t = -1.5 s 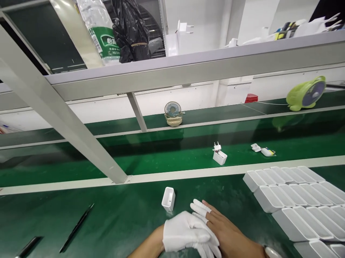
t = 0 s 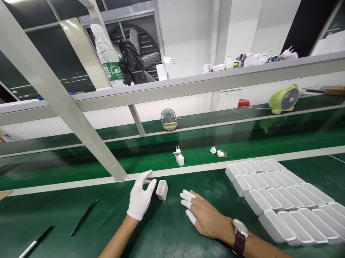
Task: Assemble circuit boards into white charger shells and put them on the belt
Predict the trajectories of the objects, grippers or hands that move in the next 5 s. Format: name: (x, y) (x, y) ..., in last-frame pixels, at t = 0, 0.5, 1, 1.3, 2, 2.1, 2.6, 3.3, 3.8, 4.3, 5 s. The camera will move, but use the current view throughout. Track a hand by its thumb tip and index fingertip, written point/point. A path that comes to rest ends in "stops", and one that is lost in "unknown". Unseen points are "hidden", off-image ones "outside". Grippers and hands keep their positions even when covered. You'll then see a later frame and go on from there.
white charger shell: (162, 190) (162, 190) (163, 194) (163, 195) (164, 194) (164, 195) (164, 197) (169, 201) (171, 206) (173, 207) (175, 207)
circuit board with attached plug cap: (220, 153) (220, 153) (192, 158) (181, 166) (167, 206) (169, 205) (175, 198) (169, 192) (159, 201) (159, 200) (163, 197)
left hand: (153, 180)/(151, 172) (165, 195)/(162, 175) (168, 204)/(164, 179) (168, 209)/(164, 180) (170, 206)/(165, 179) (169, 207)/(164, 178) (167, 213)/(167, 183) (171, 209)/(170, 187) (173, 210)/(174, 191) (175, 211)/(176, 192) (175, 210)/(177, 192)
right hand: (191, 212)/(181, 202) (188, 199)/(183, 189) (196, 160)/(197, 155) (190, 165)/(188, 160) (194, 206)/(190, 186) (190, 206)/(189, 185) (195, 206)/(193, 186) (194, 204)/(187, 187) (191, 216)/(182, 194) stops

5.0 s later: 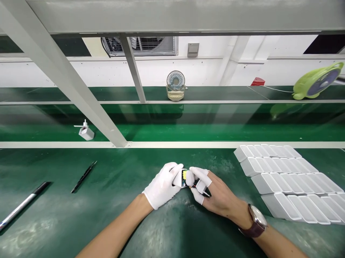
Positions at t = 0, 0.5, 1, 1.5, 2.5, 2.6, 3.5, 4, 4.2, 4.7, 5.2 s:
white charger shell: (179, 178) (178, 178) (179, 178) (185, 177) (174, 187) (172, 187) (179, 186) (181, 182) (181, 186) (177, 187) (181, 181)
circuit board with attached plug cap: (188, 178) (188, 179) (187, 178) (182, 176) (172, 181) (170, 182) (176, 180) hidden hidden hidden (179, 174)
left hand: (178, 181)/(183, 166) (178, 181)/(182, 165) (178, 182)/(183, 166) (183, 185)/(187, 176) (163, 169)/(173, 159) (174, 178)/(176, 162) (179, 176)/(178, 173) (187, 191)/(182, 167) (185, 188)/(183, 171) (183, 186)/(182, 172) (181, 187)/(181, 170)
right hand: (197, 189)/(192, 170) (196, 188)/(191, 170) (195, 188)/(191, 170) (200, 184)/(194, 169) (188, 185)/(179, 179) (185, 188)/(175, 182) (186, 190)/(178, 179) (191, 174)/(184, 171) (190, 174)/(183, 179) (189, 178)/(181, 178) (192, 183)/(185, 176)

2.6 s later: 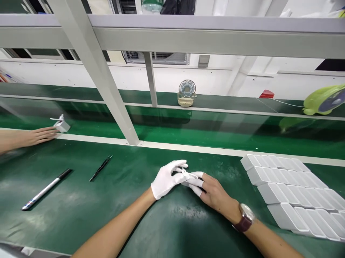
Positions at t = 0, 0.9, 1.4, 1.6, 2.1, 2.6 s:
white charger shell: (187, 180) (192, 181) (194, 177) (194, 180) (191, 181) (193, 176)
circuit board with attached plug cap: (185, 175) (190, 175) hidden hidden hidden (193, 171)
left hand: (185, 175)/(186, 163) (189, 175)/(187, 173) (195, 190)/(191, 167) (194, 187)/(193, 170) (192, 185)/(192, 171) (189, 186)/(189, 170)
right hand: (193, 187)/(185, 179) (194, 190)/(188, 178) (200, 174)/(193, 172) (199, 175)/(192, 179) (197, 178)/(190, 178) (199, 184)/(194, 175)

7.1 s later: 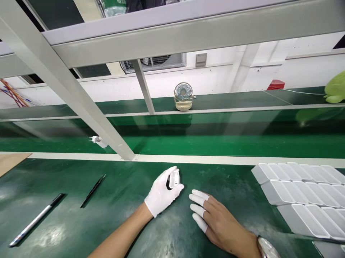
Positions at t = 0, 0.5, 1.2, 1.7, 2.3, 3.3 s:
left hand: (178, 185)/(176, 168) (180, 183)/(177, 167) (180, 186)/(175, 169) (180, 187)/(176, 170) (176, 184)/(174, 167) (177, 192)/(178, 170)
right hand: (199, 215)/(190, 208) (195, 215)/(187, 201) (195, 194)/(190, 182) (198, 204)/(192, 193) (195, 207)/(191, 197) (196, 208)/(193, 204)

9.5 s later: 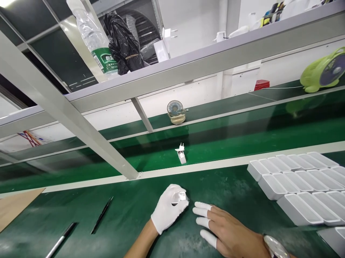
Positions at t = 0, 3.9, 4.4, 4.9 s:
white charger shell: (181, 197) (180, 200) (179, 198) (186, 193)
left hand: (185, 201)/(186, 195) (192, 208)/(180, 182) (187, 201)/(182, 188) (179, 194)/(173, 180)

